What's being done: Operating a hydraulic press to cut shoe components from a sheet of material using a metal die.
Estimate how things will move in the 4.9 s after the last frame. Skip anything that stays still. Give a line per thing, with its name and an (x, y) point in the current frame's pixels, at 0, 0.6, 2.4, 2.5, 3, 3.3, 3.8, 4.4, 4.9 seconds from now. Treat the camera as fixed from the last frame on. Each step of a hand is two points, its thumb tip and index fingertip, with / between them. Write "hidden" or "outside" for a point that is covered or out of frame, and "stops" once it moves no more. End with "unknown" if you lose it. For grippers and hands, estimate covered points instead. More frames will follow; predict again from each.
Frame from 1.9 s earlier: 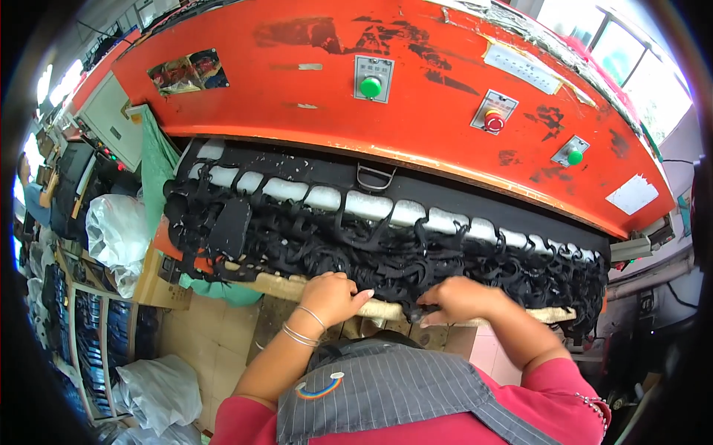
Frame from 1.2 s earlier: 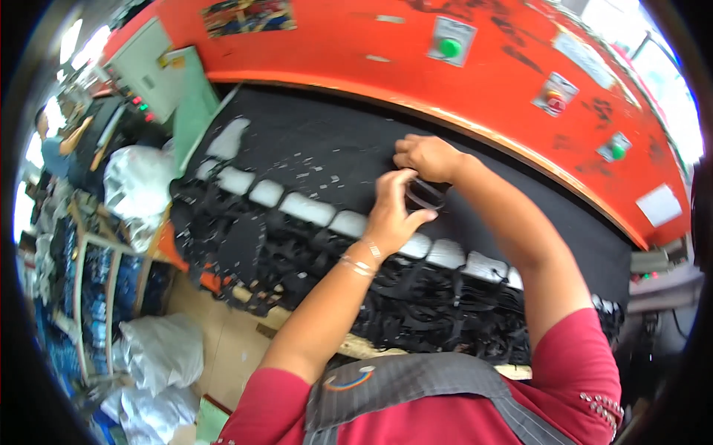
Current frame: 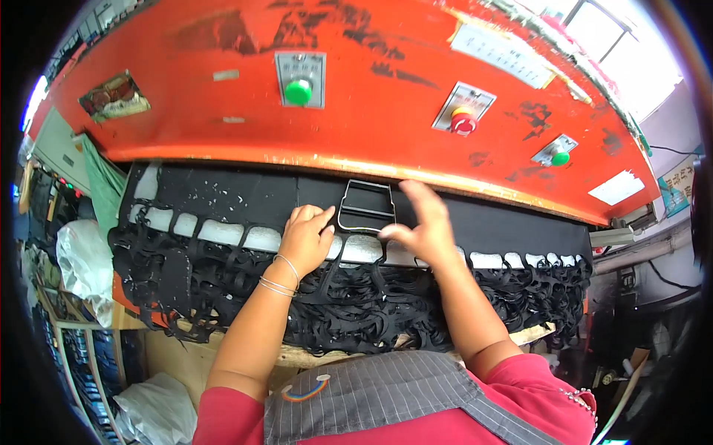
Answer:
metal cutting die: (367, 206) hidden (429, 179) (427, 181) (417, 191) (418, 193) hidden hidden (425, 246)
sliding press tray covered with black fabric: (351, 247) (381, 230) (381, 230) (381, 230) (379, 234) (389, 237) (413, 290) (362, 282) (387, 268)
left hand: (330, 227)/(333, 213) (333, 238)/(317, 253) (388, 215)/(392, 202) (388, 221)/(392, 208) (389, 225)/(394, 207) (388, 228)/(392, 211) (345, 205)/(331, 223) (422, 357)/(410, 358) (419, 312)/(409, 311)
right hand: (387, 232)/(412, 188) (506, 211)/(516, 199) (433, 207)/(436, 188) (429, 218)/(434, 194) (415, 231)/(429, 201) (419, 234)/(434, 196) (617, 187)/(643, 181) (444, 366)/(443, 350) (439, 284)/(427, 268)

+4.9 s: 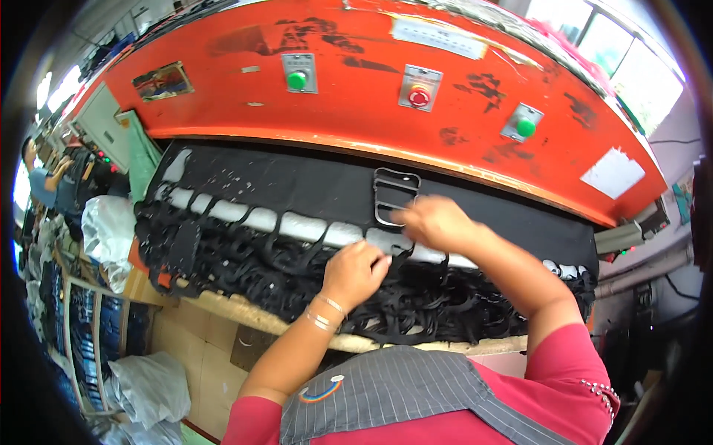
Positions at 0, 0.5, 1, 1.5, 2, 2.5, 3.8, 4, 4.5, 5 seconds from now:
metal cutting die: (396, 197) (403, 186) (434, 198) (434, 200) hidden hidden (418, 188) (424, 190) (460, 196) (466, 210)
sliding press tray covered with black fabric: (356, 236) (356, 236) (356, 236) (388, 232) (386, 200) (361, 211) (355, 246) stops
left hand: (388, 261)/(379, 261) (404, 203)/(386, 175) (402, 232)/(404, 215) (405, 230)/(408, 216) (278, 87)/(279, 97) (438, 284)/(426, 290) (398, 187)/(393, 174) (406, 203)/(403, 191) (407, 208)/(406, 183) (430, 230)/(438, 212)
right hand: (411, 239)/(398, 219) (387, 177)/(382, 173) (436, 230)/(451, 194) (431, 236)/(445, 213) (551, 98)/(570, 84) (482, 314)/(487, 279) (404, 199)/(410, 204) (423, 187)/(414, 187) (470, 209)/(464, 206) (459, 249)/(470, 218)

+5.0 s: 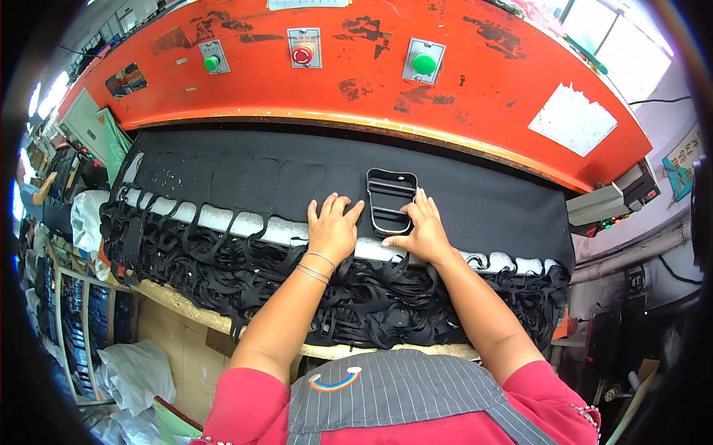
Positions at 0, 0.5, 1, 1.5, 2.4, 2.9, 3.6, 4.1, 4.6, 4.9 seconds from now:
metal cutting die: (391, 201) (386, 200) hidden hidden (391, 211) (424, 183) (444, 215) hidden hidden hidden
sliding press tray covered with black fabric: (317, 236) (313, 236) (290, 258) (445, 280) (342, 241) (342, 241) (336, 239) (328, 190) (340, 203) (363, 211)
left hand: (350, 225)/(360, 204) (348, 222)/(356, 200) (122, 140)/(133, 147) (378, 375)/(376, 365) (393, 244)/(388, 238) (405, 241)/(402, 217) (407, 252)/(415, 232) (156, 96)/(165, 104) (403, 298)/(393, 292) (413, 293)/(399, 288)
right hand: (385, 248)/(403, 211) (376, 243)/(398, 209) (412, 167)/(449, 171) (411, 383)/(421, 346) (381, 202)/(360, 197) (443, 184)/(446, 182) (442, 253)/(459, 226) (447, 127)/(478, 124) (424, 314)/(437, 292) (433, 308)/(441, 285)

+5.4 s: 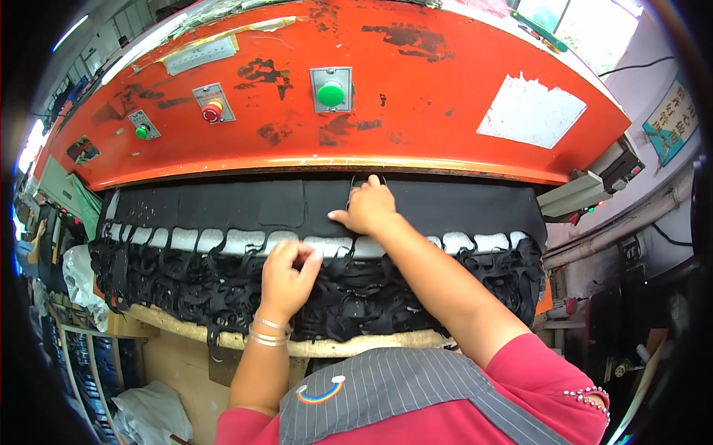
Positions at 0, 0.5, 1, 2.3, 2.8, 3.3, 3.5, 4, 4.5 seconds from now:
metal cutting die: (368, 195) (370, 191) (423, 193) hidden hidden (424, 222) (427, 243) (440, 212) (466, 235)
sliding press tray covered with black fabric: (306, 245) (306, 245) (306, 245) (306, 245) (292, 244) (333, 260) (367, 298) stops
left hand: (318, 256)/(311, 257) (331, 168)/(326, 163) (385, 232)/(388, 215) (111, 205)/(96, 190) (371, 330)/(362, 323) (406, 309)/(391, 312) (432, 275)/(427, 266) (435, 256)/(413, 234) (445, 278)/(443, 260)
right hand: (334, 216)/(360, 201) (348, 207)/(357, 206) (440, 220)/(436, 200) (273, 180)/(290, 169) (394, 341)/(391, 316) (425, 345)/(418, 328) (426, 236)/(402, 230) (456, 203)/(455, 195) (471, 272)/(478, 240)

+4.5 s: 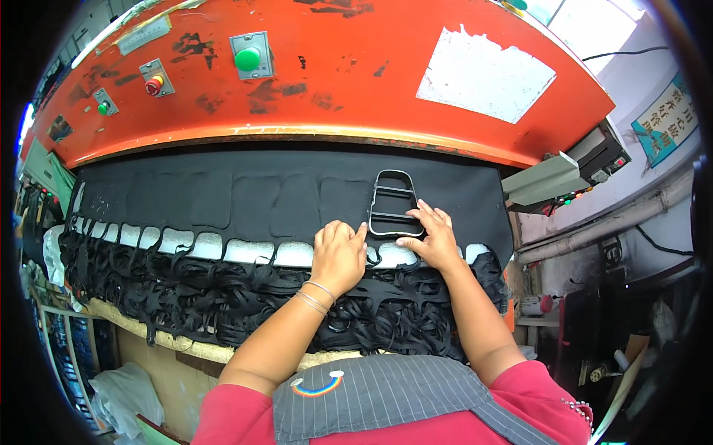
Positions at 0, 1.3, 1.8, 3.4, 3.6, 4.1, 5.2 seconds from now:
metal cutting die: (394, 205) hidden hidden (382, 184) (383, 187) (385, 177) (425, 194)
sliding press tray covered with black fabric: (273, 253) (273, 253) (286, 201) (277, 232) stops
left hand: (364, 248)/(365, 228) (139, 216)/(141, 206) (291, 287)/(282, 287) (365, 208)/(364, 205) (372, 219)/(367, 217) (380, 198)/(380, 184) (404, 233)/(406, 211)
right hand: (398, 246)/(411, 213) (266, 281)/(277, 252) (315, 299)/(318, 278) (364, 217)/(375, 198) (370, 227)/(377, 200) (377, 221)/(369, 204) (421, 235)/(434, 204)

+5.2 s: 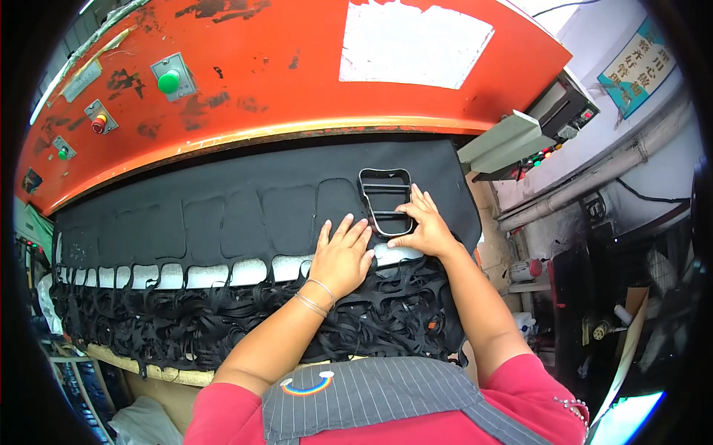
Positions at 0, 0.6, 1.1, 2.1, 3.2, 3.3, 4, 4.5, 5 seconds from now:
metal cutting die: (387, 202) hidden hidden (410, 220) (406, 232) (406, 231) (421, 234) (433, 220) (437, 220)
sliding press tray covered with black fabric: (262, 270) (262, 270) (262, 270) (262, 270) (262, 270) (262, 270) (262, 270) (262, 270) (278, 291)
left hand: (370, 253)/(368, 229) (78, 249)/(69, 240) unknown
right hand: (390, 248)/(399, 211) (317, 306)/(325, 250) (130, 362)/(131, 347) (397, 270)/(380, 256) (403, 262)/(400, 246) (404, 264)/(400, 247) (417, 227)/(391, 222) (444, 224)/(446, 201) (443, 259)/(448, 228)

